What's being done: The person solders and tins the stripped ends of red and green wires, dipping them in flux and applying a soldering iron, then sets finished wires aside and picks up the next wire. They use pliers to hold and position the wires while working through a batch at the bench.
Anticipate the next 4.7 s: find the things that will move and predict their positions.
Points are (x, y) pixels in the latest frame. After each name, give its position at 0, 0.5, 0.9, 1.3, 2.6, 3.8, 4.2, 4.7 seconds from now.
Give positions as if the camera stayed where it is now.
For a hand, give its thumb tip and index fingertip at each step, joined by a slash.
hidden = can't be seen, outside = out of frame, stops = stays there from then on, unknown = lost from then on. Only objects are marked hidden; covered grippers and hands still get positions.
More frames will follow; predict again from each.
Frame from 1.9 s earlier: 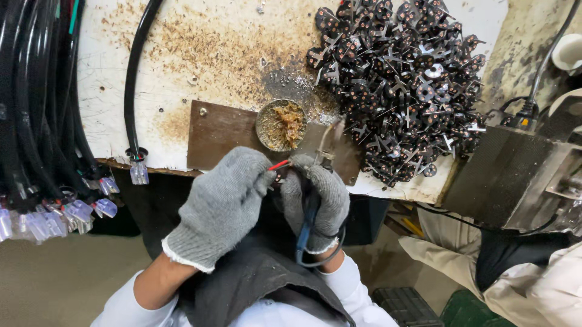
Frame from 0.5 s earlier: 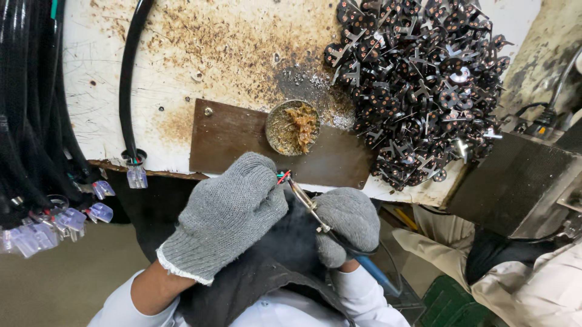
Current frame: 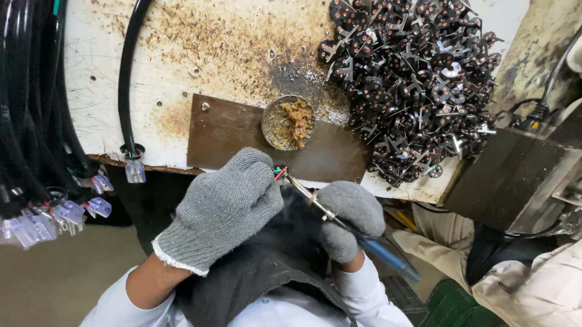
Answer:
blue-handled soldering iron: (350, 229) (354, 224) (356, 225) (331, 238) (357, 211) (361, 204) (371, 194) (376, 159)
black cable with red and green wires: (268, 180) (272, 176) (272, 177) (276, 177) (278, 171) stops
left hand: (276, 189)/(266, 180) (282, 193)/(270, 184) (282, 193)/(269, 187) (284, 196)/(274, 186) (284, 186)/(269, 184) (284, 184)/(272, 183) (286, 184)/(274, 183) (281, 178)/(270, 178)
right hand: (323, 214)/(323, 198) (321, 218)/(320, 200) (328, 216)/(328, 198) (314, 223)/(314, 206) (326, 205)/(329, 188) (337, 202)/(328, 196) (362, 178)/(375, 172) (360, 146)/(363, 135)

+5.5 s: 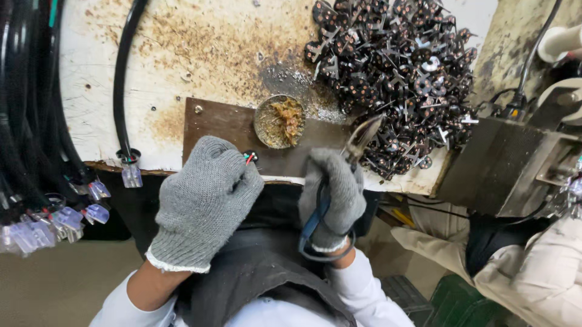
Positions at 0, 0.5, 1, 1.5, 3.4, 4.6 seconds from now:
blue-handled soldering iron: (332, 186) (321, 198) (379, 191) (349, 207) (313, 184) (364, 223)
black cable with red and green wires: (244, 165) (236, 172) (234, 174) (254, 171) hidden hidden
black cable with red and green wires: (120, 68) (120, 68) (120, 68) (120, 68) (120, 68) (272, 216)
small black contact disc: (250, 157) (248, 156) (247, 159) (262, 164) hidden hidden
small black contact disc: hidden (323, 161) (279, 156) stops
small black contact disc: hidden hidden (372, 157) (316, 149) stops
left hand: (251, 170)/(241, 173) (251, 167)/(234, 174) (252, 172)/(234, 177) (265, 176)/(253, 174) outside (278, 218)/(278, 193)
right hand: (314, 164)/(316, 159) (311, 164)/(316, 149) (365, 165)/(378, 160) (328, 177)/(334, 172) (299, 162)/(305, 154) (349, 209)/(357, 200)

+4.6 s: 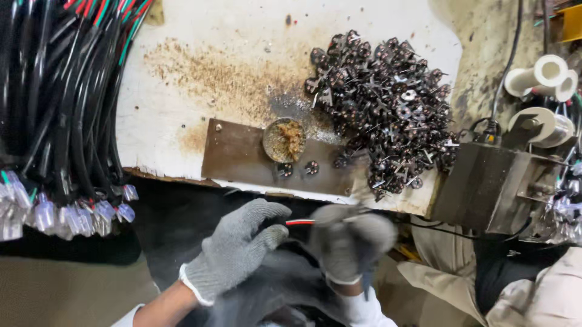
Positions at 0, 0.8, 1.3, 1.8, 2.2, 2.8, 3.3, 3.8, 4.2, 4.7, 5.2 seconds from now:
blue-handled soldering iron: (362, 236) (344, 223) (340, 220) (335, 221) (360, 200) (321, 210) (345, 242) (359, 215) (332, 240) (349, 232) (336, 238)
black cable with red and green wires: (277, 223) (292, 222) (276, 236) (274, 217) (266, 173) (256, 206) (261, 212) stops
left hand: (283, 231)/(283, 208) (291, 225)/(287, 224) (287, 237)/(289, 225) (284, 213)/(279, 206) (285, 163)/(277, 165) (276, 190)/(273, 182) (281, 196)/(276, 190) stops
right hand: (347, 223)/(355, 215) (308, 223)/(338, 201) (301, 228)/(327, 201) (301, 216)/(328, 195) (334, 189)/(362, 178) (305, 194)/(306, 184) (319, 232)/(323, 219) (328, 208)/(327, 205) (308, 227)/(313, 213) (318, 220)/(320, 207) (309, 224)/(310, 208)

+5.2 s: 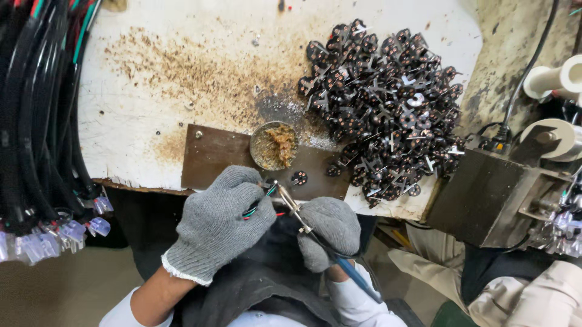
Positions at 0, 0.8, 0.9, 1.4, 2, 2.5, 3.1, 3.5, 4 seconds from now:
blue-handled soldering iron: (326, 245) (346, 228) (345, 228) (358, 221) (359, 247) (328, 241) (325, 222) (324, 217) (298, 213)
black cable with red and green wires: (248, 214) (250, 207) (248, 208) (249, 212) (263, 222) (269, 235) (258, 229) (242, 186) (241, 220)
small black contact disc: (270, 185) (270, 182) (270, 182) (273, 185) (272, 188) (278, 205) (275, 198) (263, 179) (270, 192)
left hand: (267, 203)/(260, 196) (269, 200)/(260, 194) (268, 199)/(259, 193) (268, 202)/(258, 200) (272, 233)/(269, 210) (276, 242)/(273, 227) (272, 221)/(267, 212) (256, 189)/(249, 183) (259, 214)/(254, 203)
right hand: (298, 231)/(301, 211) (316, 220)/(312, 211) (316, 221)/(316, 205) (338, 200)/(350, 178) (332, 209)/(332, 202) (288, 238)/(313, 210) (291, 216)/(332, 197) (295, 198)/(315, 194) (291, 206)/(280, 190)

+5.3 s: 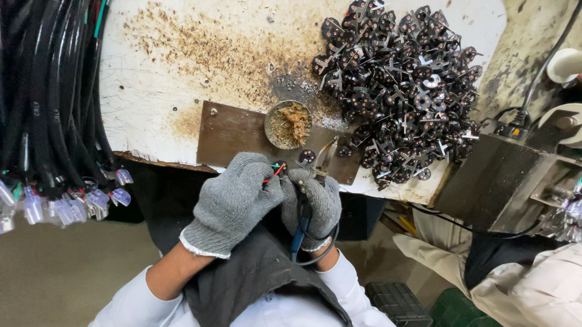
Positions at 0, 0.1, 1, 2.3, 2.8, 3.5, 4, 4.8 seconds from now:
blue-handled soldering iron: (307, 200) (307, 200) (326, 233) (341, 228) (343, 229) (357, 212) (359, 205) (342, 189)
black cable with red and green wires: (266, 181) (267, 181) (272, 185) (273, 180) (272, 181) (271, 181) (273, 178) (230, 169)
small black contact disc: (280, 167) (281, 167) (281, 170) (281, 167) (281, 168) (282, 167) (282, 166) (246, 152)
left hand: (276, 182)/(267, 172) (277, 183)/(268, 172) (282, 188)/(271, 177) (283, 182)/(270, 174) (282, 182)/(269, 175) (283, 181)/(269, 174) (284, 177)/(269, 173) (249, 168)/(233, 162)
right hand: (287, 181)/(297, 179) (287, 182)/(293, 178) (302, 227)/(309, 205) (313, 214)/(317, 198) (315, 207)/(316, 199) (324, 204)/(325, 196) (347, 189)/(368, 177) (316, 163)/(348, 149)

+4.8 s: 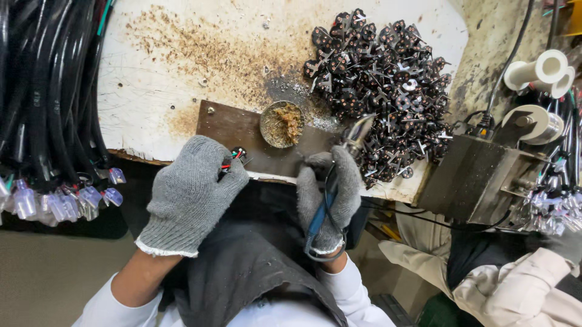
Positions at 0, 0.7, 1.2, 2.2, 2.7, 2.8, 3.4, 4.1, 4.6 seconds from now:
blue-handled soldering iron: (332, 186) (332, 200) (341, 212) (310, 195) (306, 195) (312, 198) (311, 185) (355, 214) (343, 221)
black cable with red and green wires: (223, 170) (240, 173) (247, 171) (236, 175) (196, 202) (195, 227) hidden hidden hidden
small black contact disc: (238, 153) (255, 158) (261, 155) (253, 155) (234, 155) (212, 171) hidden hidden hidden
left hand: (241, 169)/(226, 163) (257, 168)/(243, 165) (261, 166)/(249, 163) (253, 167)/(239, 167) (202, 199)/(196, 179) (194, 219)/(202, 205) outside (4, 60)/outside (278, 215)/(285, 194)
right hand: (306, 164)/(336, 148) (313, 177)/(334, 162) (320, 180)/(337, 174) (300, 171)/(306, 163) (294, 184)/(293, 176) (297, 175)/(299, 168) (301, 166)/(311, 161) (336, 194)/(352, 184) (315, 210)/(335, 194)

